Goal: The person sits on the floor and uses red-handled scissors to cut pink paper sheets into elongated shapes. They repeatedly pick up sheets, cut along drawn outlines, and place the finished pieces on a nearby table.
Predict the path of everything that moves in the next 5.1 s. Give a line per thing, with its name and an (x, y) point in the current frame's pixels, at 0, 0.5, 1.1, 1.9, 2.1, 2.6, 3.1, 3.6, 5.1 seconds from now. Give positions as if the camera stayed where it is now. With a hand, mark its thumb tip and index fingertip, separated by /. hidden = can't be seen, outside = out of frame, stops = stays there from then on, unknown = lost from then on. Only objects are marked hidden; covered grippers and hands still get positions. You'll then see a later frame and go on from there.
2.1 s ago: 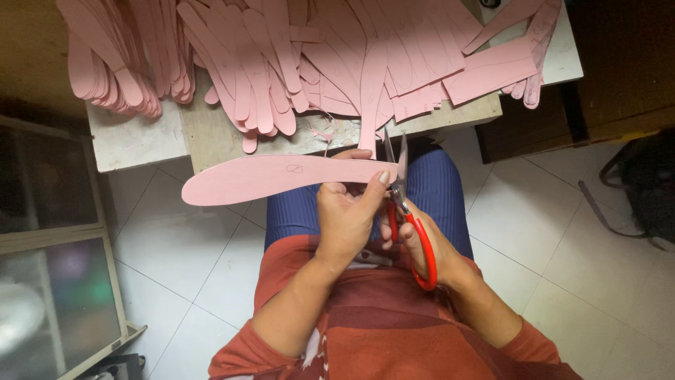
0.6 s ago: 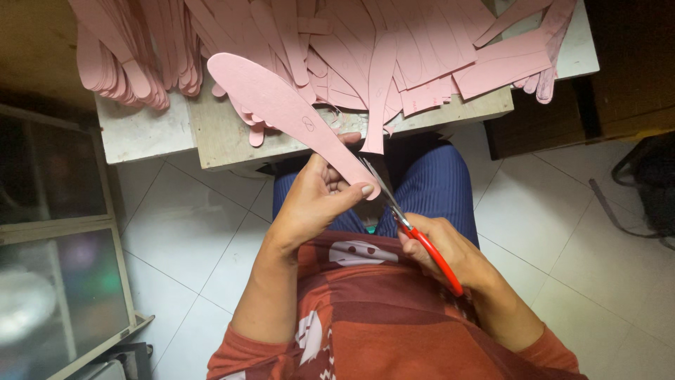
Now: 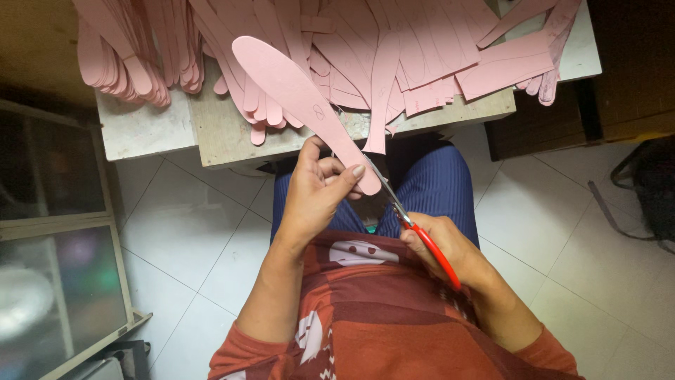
red-handled scissors: (407, 222) (410, 220) (409, 219) (416, 221) (415, 220) (423, 201) (418, 198) (425, 196) (421, 240)
pink paper insole cutout: (306, 110) (344, 108) (337, 107) (364, 125) (361, 126) (322, 69) (278, 63) stops
pink paper strip with insole outline: (384, 74) (384, 74) (384, 74) (384, 74) (384, 74) (384, 74) (384, 67) (399, 76) (395, 234)
left hand: (359, 167)/(342, 136) (382, 180)/(368, 151) (380, 176)/(364, 143) (386, 179)/(378, 152) (386, 178)/(376, 151) (347, 123)/(326, 89) (391, 124)/(371, 100) (384, 119)/(384, 107) (386, 194)/(381, 160)
right hand: (402, 231)/(411, 245) (397, 234)/(395, 223) (398, 227)/(408, 238) (406, 230)/(391, 202) (405, 228)/(389, 207) (410, 210)/(409, 222) (408, 211)/(409, 219) (409, 205)/(415, 216) (415, 261)/(394, 212)

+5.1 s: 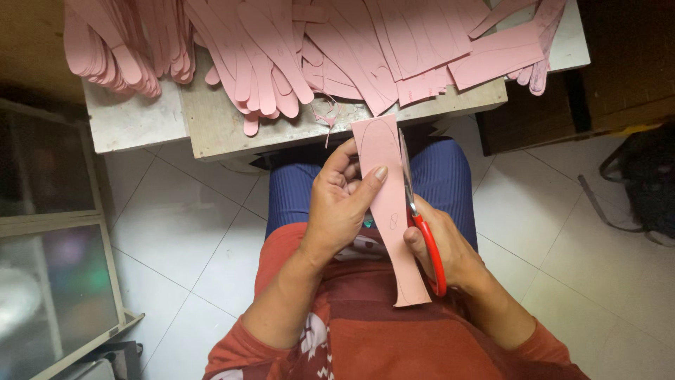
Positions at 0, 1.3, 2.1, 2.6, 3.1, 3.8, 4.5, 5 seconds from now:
red-handled scissors: (416, 214) (410, 201) (414, 197) (416, 197) (418, 196) (421, 188) (425, 190) (440, 208)
pink paper strip with insole outline: (390, 208) (378, 214) (370, 218) (374, 222) (374, 219) (370, 215) (359, 212) (343, 219)
left hand: (381, 171)/(376, 138) (384, 161)/(381, 135) (385, 165)/(389, 141) (388, 167)/(392, 143) (391, 162)/(395, 138) (396, 164)/(405, 143) (393, 173)/(401, 150) (381, 189)/(394, 169)
right hand: (410, 231)/(389, 191) (399, 213)/(382, 179) (407, 218)/(389, 177) (409, 216)/(386, 190) (413, 208)/(394, 206) (422, 206)/(390, 170) (433, 212)/(395, 179) (431, 228)/(447, 228)

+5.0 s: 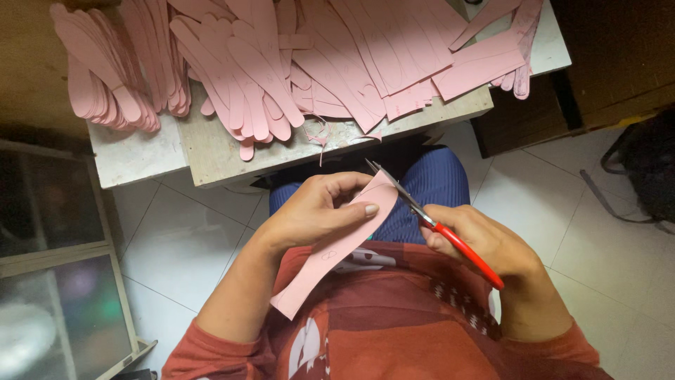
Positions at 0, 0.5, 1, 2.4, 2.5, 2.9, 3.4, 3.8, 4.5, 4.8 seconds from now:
red-handled scissors: (432, 223) (410, 198) (416, 197) (417, 208) (416, 207) (418, 210) (421, 211) (415, 213) stops
pink paper strip with insole outline: (335, 243) (313, 163) (317, 170) (307, 124) (308, 124) (322, 119) (324, 115) (316, 117) (330, 119) (330, 121)
left hand: (372, 209)/(384, 188) (379, 160)/(393, 168) (385, 167)/(399, 173) (366, 158)/(362, 148) (368, 157)/(360, 142) (384, 168)/(374, 149) (382, 165)/(374, 146) (367, 159)/(359, 142) (375, 166)/(369, 145) (374, 165)/(368, 147)
right hand: (424, 243)/(441, 241) (409, 207)/(384, 212) (421, 211)/(384, 192) (413, 217)/(420, 234) (413, 217)/(418, 233) (416, 220)/(401, 222) (413, 220)/(422, 233) (408, 225)/(401, 223) (405, 221)/(418, 231) (408, 217)/(417, 236)

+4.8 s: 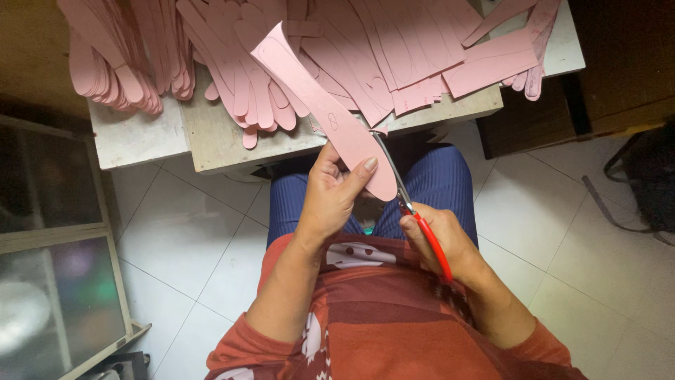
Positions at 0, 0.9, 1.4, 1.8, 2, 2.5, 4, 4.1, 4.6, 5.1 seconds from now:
red-handled scissors: (411, 211) (440, 194) (406, 217) (406, 219) (406, 220) (403, 219) (406, 213) (404, 210) (411, 202) (410, 200)
pink paper strip with insole outline: (329, 114) (352, 190) (385, 215) (386, 218) (386, 217) (379, 215) (392, 230) (391, 233) (404, 242) (375, 241)
left hand: (372, 162)/(367, 142) (322, 145)/(314, 123) (365, 168)/(360, 144) (368, 169)/(363, 147) (368, 169)/(361, 144) (353, 152)/(346, 130) (370, 160)/(370, 153) (374, 161)/(373, 156) (388, 167)/(387, 163) (377, 166)/(382, 160)
right hand: (403, 217)/(412, 236) (427, 215)/(413, 220) (389, 237)/(373, 202) (385, 243)/(368, 204) (385, 243)/(371, 204) (389, 234)/(391, 231) (387, 231)/(377, 202) (389, 226)/(380, 199) (393, 217)/(383, 181) (401, 216)/(400, 218)

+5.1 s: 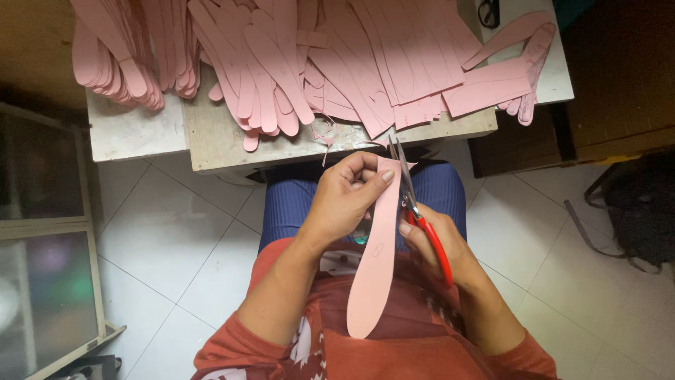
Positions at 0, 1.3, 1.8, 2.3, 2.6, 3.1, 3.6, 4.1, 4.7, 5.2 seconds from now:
red-handled scissors: (413, 211) (418, 226) (412, 205) (418, 207) (418, 212) (406, 217) (410, 215) (407, 216) (400, 227) (399, 226)
pink paper strip with insole outline: (380, 249) (331, 250) (318, 181) (319, 185) (315, 178) (308, 132) (317, 126) (320, 117) (331, 106) (332, 103)
left hand: (387, 176)/(390, 170) (378, 184)/(389, 191) (394, 171)/(393, 156) (395, 178)/(398, 162) (394, 177)/(397, 160) (371, 164)/(360, 146) (392, 180)/(379, 151) (388, 181)/(375, 143) (369, 188)/(368, 154) (354, 171)/(337, 130)
right hand: (404, 226)/(402, 228) (418, 237)/(424, 254) (410, 211)/(385, 199) (423, 221)/(388, 197) (425, 220)/(389, 217) (406, 224)/(390, 234) (407, 230)/(378, 200) (408, 227)/(387, 227) (391, 234)/(399, 246) (391, 234)/(399, 249)

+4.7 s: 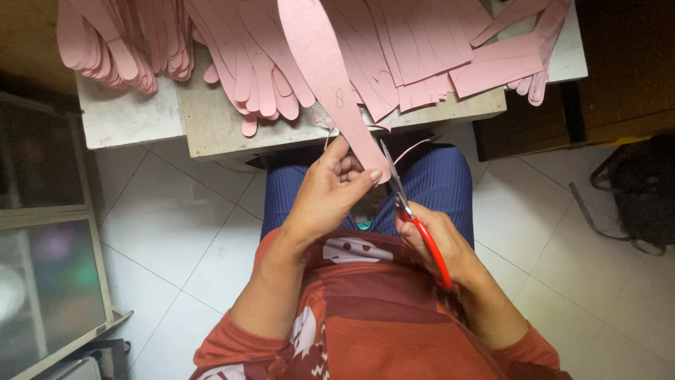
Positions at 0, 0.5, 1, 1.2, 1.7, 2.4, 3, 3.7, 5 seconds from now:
red-handled scissors: (408, 214) (406, 213) (409, 215) (409, 215) (408, 214) (411, 213) (407, 203) (420, 170) (433, 158)
pink paper strip with insole outline: (334, 88) (337, 84) (359, 95) (354, 93) (348, 93) (368, 110) (313, 64) (295, 37) (295, 37)
pink paper sheet with several outlines: (423, 27) (423, 27) (423, 27) (423, 27) (423, 27) (423, 27) (423, 27) (423, 27) outside
left hand: (376, 174)/(374, 138) (360, 157)/(341, 113) (376, 168)/(362, 122) (375, 164)/(363, 119) (369, 158)/(357, 117) (382, 169)/(372, 132) (336, 111)/(316, 76) (413, 77)/(396, 44) (443, 18)/outside
right hand: (398, 222)/(406, 234) (398, 222)/(406, 236) (399, 223)/(402, 229) (398, 221)/(405, 230) (396, 219)/(405, 233) (398, 220)/(381, 191) (396, 211)/(399, 222) (408, 176)/(403, 188) (423, 165)/(421, 176)

